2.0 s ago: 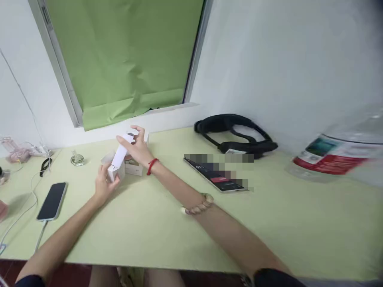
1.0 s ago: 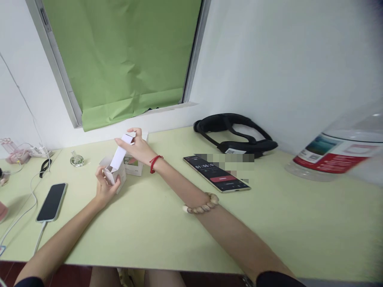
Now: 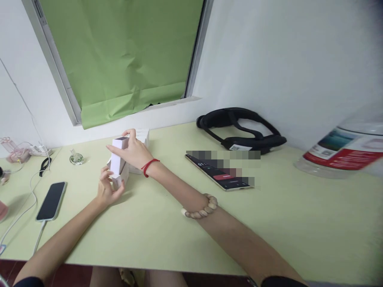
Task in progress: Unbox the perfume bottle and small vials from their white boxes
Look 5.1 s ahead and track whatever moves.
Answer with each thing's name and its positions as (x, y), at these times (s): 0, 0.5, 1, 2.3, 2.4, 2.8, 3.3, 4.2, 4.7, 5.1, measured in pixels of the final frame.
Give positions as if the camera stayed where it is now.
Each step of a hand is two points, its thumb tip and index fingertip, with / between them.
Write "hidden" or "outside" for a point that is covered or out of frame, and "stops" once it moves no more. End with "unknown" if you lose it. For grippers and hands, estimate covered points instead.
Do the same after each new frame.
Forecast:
white perfume box with dark floral picture: (119, 177) (119, 176) (109, 174) (108, 173) (108, 173) (105, 173) (109, 173) stops
white cardboard insert: (119, 155) (117, 151) (102, 160) hidden hidden hidden hidden hidden hidden hidden
left hand: (122, 182)/(112, 174) (120, 179)/(112, 171) (96, 167)/(90, 159) (97, 166)/(100, 165) (96, 166)/(99, 164) (81, 162)/(78, 154) (103, 169)/(98, 158) (99, 164)/(102, 170) (99, 164)/(102, 164) (99, 166)/(101, 164)
right hand: (108, 147)/(123, 138) (109, 157)/(118, 137) (104, 167)/(102, 152) (106, 178)/(118, 156) (106, 179)/(120, 154) (106, 184)/(111, 164) (110, 176)/(111, 160) (110, 180)/(107, 166) (110, 177)/(117, 170) (110, 176)/(118, 171)

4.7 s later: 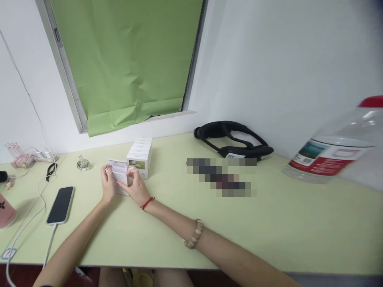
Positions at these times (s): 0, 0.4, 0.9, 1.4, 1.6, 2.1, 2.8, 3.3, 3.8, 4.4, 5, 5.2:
round glass perfume bottle: (83, 164) (83, 164) (83, 164) (84, 164) (84, 164) (86, 166) (87, 167) (87, 165) (89, 165) (95, 168) (97, 163) (97, 158)
left hand: (108, 168)/(111, 168) (109, 170)/(110, 168) (104, 169)/(106, 167) (87, 168)/(81, 164) (86, 169)/(78, 165) (89, 170)/(81, 163) (94, 171)/(92, 164) (90, 170)/(85, 159) (94, 171)/(95, 170) (96, 169)/(91, 165) (96, 165)/(94, 159) (93, 162)/(90, 158)
right hand: (118, 181)/(125, 175) (119, 180)/(126, 175) (119, 179)/(125, 174) (119, 181)/(124, 172) (118, 181)/(124, 171) (119, 183)/(128, 163) (116, 185)/(125, 164) (116, 185)/(124, 166) (116, 185)/(123, 166) (117, 185)/(123, 168) stops

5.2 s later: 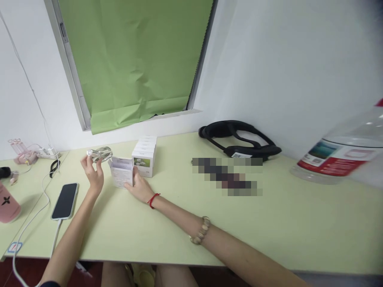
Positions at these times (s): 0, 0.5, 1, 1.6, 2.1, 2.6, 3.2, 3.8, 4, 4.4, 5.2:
round glass perfume bottle: (102, 155) (114, 160) (117, 162) (122, 165) (125, 168) (124, 171) hidden hidden hidden hidden hidden
left hand: (98, 159)/(94, 154) (110, 165)/(107, 156) (109, 168)/(107, 158) (115, 167)/(114, 158) (118, 171)/(119, 163) (126, 175)/(118, 164) (116, 171)/(115, 164) (114, 169)/(112, 162) (114, 169)/(115, 163) (117, 170)/(120, 168) (117, 169)/(117, 164)
right hand: (125, 182)/(127, 169) (125, 184)/(124, 171) (125, 185)/(123, 172) (126, 185)/(122, 171) (129, 174)/(130, 160) (129, 171)/(122, 167) (130, 171)/(123, 169) (128, 173)/(130, 158) (129, 173)/(130, 159) (129, 173)/(126, 168) (129, 172)/(126, 165)

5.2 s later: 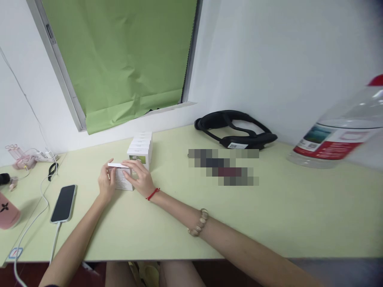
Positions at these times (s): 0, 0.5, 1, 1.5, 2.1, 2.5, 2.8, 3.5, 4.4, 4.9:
left hand: (113, 169)/(113, 164) (113, 170)/(114, 169) (113, 170)/(112, 170) (114, 170)/(112, 169) (118, 172)/(118, 171) (117, 172)/(120, 171) (120, 174)/(124, 172) (118, 172)/(121, 167) (129, 187)/(125, 181) (133, 187)/(129, 178)
right hand: (124, 171)/(121, 164) (128, 167)/(122, 165) (128, 167)/(122, 166) (128, 167)/(122, 165) (127, 169)/(122, 168) (127, 168)/(121, 168) (126, 168)/(120, 169) (127, 166)/(121, 172) (124, 179)/(115, 173) (124, 173)/(120, 167)

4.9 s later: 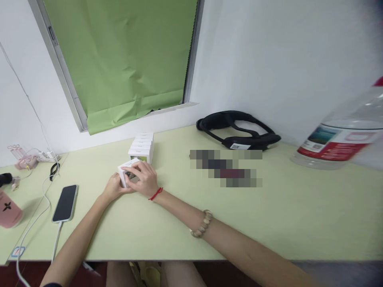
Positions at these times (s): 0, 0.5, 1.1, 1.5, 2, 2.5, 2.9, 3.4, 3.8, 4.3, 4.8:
white perfume box with dark floral picture: (129, 175) (131, 172) (138, 167) (138, 167) (139, 164) (151, 157) (154, 155) (148, 157) (139, 164) (134, 170) (130, 170)
left hand: (134, 187)/(130, 179) (129, 180)/(124, 176) (131, 184)/(131, 168) (130, 185)/(131, 168) (131, 184)/(130, 170) (130, 184)/(131, 172) (130, 185)/(132, 172) (132, 183)/(131, 170) (135, 182)/(128, 164) (139, 185)/(127, 167) (123, 173)/(119, 166)
right hand: (126, 174)/(121, 167) (129, 166)/(132, 165) (131, 167)/(148, 144) (131, 169)/(151, 147) (133, 166)/(150, 144) (146, 158)/(156, 143) (149, 159)/(161, 145) (143, 157)/(148, 151) (140, 160)/(137, 154) (143, 160)/(135, 156) (133, 166)/(133, 162)

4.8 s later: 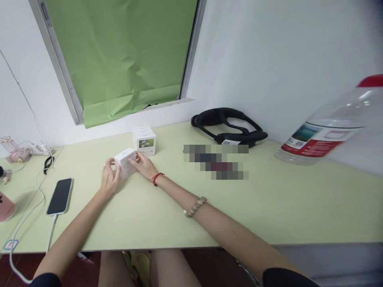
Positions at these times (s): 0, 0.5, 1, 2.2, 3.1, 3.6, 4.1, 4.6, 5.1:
left hand: (118, 167)/(115, 160) (113, 163)/(112, 159) (113, 165)/(112, 159) (119, 169)/(117, 156) (118, 168)/(117, 158) (119, 168)/(115, 156) (126, 170)/(114, 154) (115, 171)/(118, 162) (128, 178)/(130, 163)
right hand: (128, 159)/(129, 156) (125, 164)/(135, 157) (125, 164)/(133, 156) (128, 161)/(127, 160) (128, 160)/(130, 156) (128, 161)/(125, 158) (130, 158)/(127, 154) (123, 165)/(129, 166) (125, 172)/(128, 162)

